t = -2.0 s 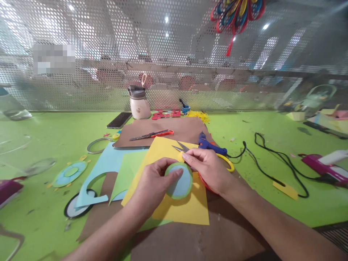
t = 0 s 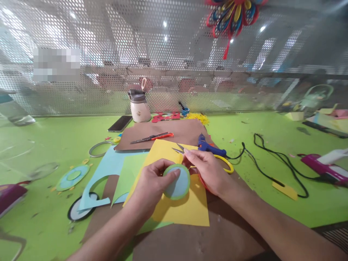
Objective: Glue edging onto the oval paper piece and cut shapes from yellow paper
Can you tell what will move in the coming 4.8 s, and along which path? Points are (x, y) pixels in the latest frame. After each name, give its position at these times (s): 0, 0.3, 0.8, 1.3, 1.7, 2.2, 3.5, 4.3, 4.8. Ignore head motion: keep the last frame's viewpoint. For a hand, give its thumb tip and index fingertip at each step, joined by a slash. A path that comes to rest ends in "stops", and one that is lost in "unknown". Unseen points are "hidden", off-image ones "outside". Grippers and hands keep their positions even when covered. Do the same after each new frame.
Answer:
light blue paper oval with green edging and yellow tab: (176, 181) (174, 179) (177, 180) (173, 180) (172, 176) (169, 179) (168, 182) (173, 182) (166, 174)
left hand: (183, 169)/(179, 171) (180, 167)/(176, 168) (178, 165)/(177, 170) (176, 163)/(175, 168) (173, 162)/(173, 167) (175, 163)/(172, 167) (169, 162)/(167, 164) (176, 166)/(176, 163) (171, 164)/(176, 165)
right hand: (185, 152)/(182, 164) (178, 164)/(177, 169) (179, 164)/(181, 168) (178, 164)/(178, 163) (177, 165)/(177, 167) (175, 169)/(177, 175) (174, 169)/(178, 175) (176, 168)/(179, 171) (174, 169)/(176, 174)

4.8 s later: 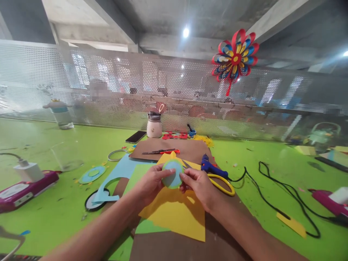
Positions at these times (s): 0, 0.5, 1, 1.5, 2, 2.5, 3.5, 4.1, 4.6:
light blue paper oval with green edging and yellow tab: (172, 174) (165, 170) (157, 173) (158, 175) (155, 168) (140, 175) stops
small folded yellow paper piece: hidden (189, 188) (187, 188) (189, 182) (190, 178) (188, 180) (188, 177) (179, 177) (182, 173)
left hand: (177, 170)/(180, 172) (171, 166)/(171, 164) (162, 170)/(157, 156) (156, 169)/(157, 154) (151, 163)/(153, 151) (141, 160)/(141, 155) (186, 173)/(181, 177) (182, 170)/(181, 175) (183, 169)/(184, 179)
right hand: (178, 174)/(179, 182) (192, 162)/(191, 165) (196, 195)/(183, 181) (195, 177)/(185, 165) (192, 175)/(187, 162) (190, 179)/(184, 167) (194, 162)/(189, 167) (184, 173)/(186, 183) (187, 174)/(189, 179)

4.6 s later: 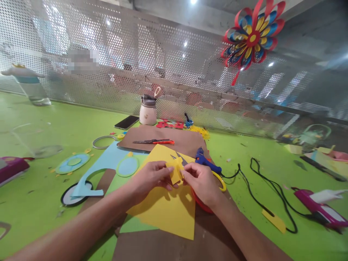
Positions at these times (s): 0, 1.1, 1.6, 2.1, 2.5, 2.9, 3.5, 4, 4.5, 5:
left hand: (177, 167)/(177, 177) (169, 172)/(173, 178) (179, 166)/(175, 173) (175, 164)/(174, 171) (174, 164)/(174, 171) (175, 166)/(175, 170) (176, 168)/(172, 173) (182, 180)/(174, 182) (180, 180)/(176, 173) (181, 175)/(177, 179)
right hand: (180, 171)/(182, 177) (178, 177)/(175, 181) (176, 180)/(172, 181) (179, 172)/(177, 175) (174, 176)/(172, 175) (173, 177)/(172, 175) (176, 173)/(177, 173) (181, 166)/(178, 166) (181, 167)/(182, 166) (180, 169)/(183, 171)

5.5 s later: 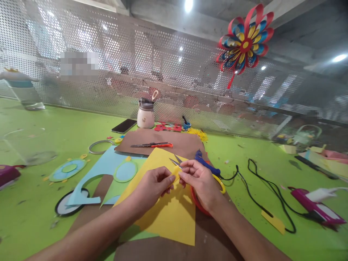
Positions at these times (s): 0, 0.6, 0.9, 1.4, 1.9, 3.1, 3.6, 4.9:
small folded yellow paper piece: (176, 175) (177, 178) (177, 178) (176, 178) (176, 185) (180, 182) (179, 181) (178, 179)
left hand: (178, 176)/(173, 185) (178, 177)/(174, 185) (177, 178)/(174, 183) (177, 176)/(175, 182) (181, 181)/(180, 189) (182, 180)/(179, 187) (183, 180)/(178, 187) (185, 182)/(178, 187)
right hand: (179, 173)/(181, 168) (179, 173)/(181, 178) (179, 173)/(181, 177) (185, 177)/(179, 170) (182, 185)/(182, 186) (182, 175)/(183, 171) (180, 179)/(181, 183) (178, 177)/(180, 182)

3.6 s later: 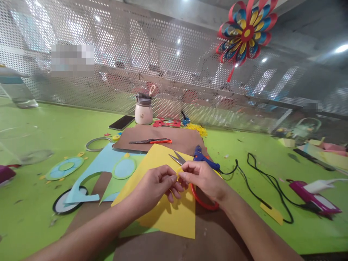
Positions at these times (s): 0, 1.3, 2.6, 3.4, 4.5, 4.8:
small folded yellow paper piece: (178, 177) (177, 175) (177, 179) (179, 177) (173, 166) (173, 168)
left hand: (182, 176)/(177, 183) (184, 177)/(177, 183) (182, 179)/(176, 185) (179, 179)/(175, 184) (174, 167)/(172, 176) (175, 170)/(172, 177)

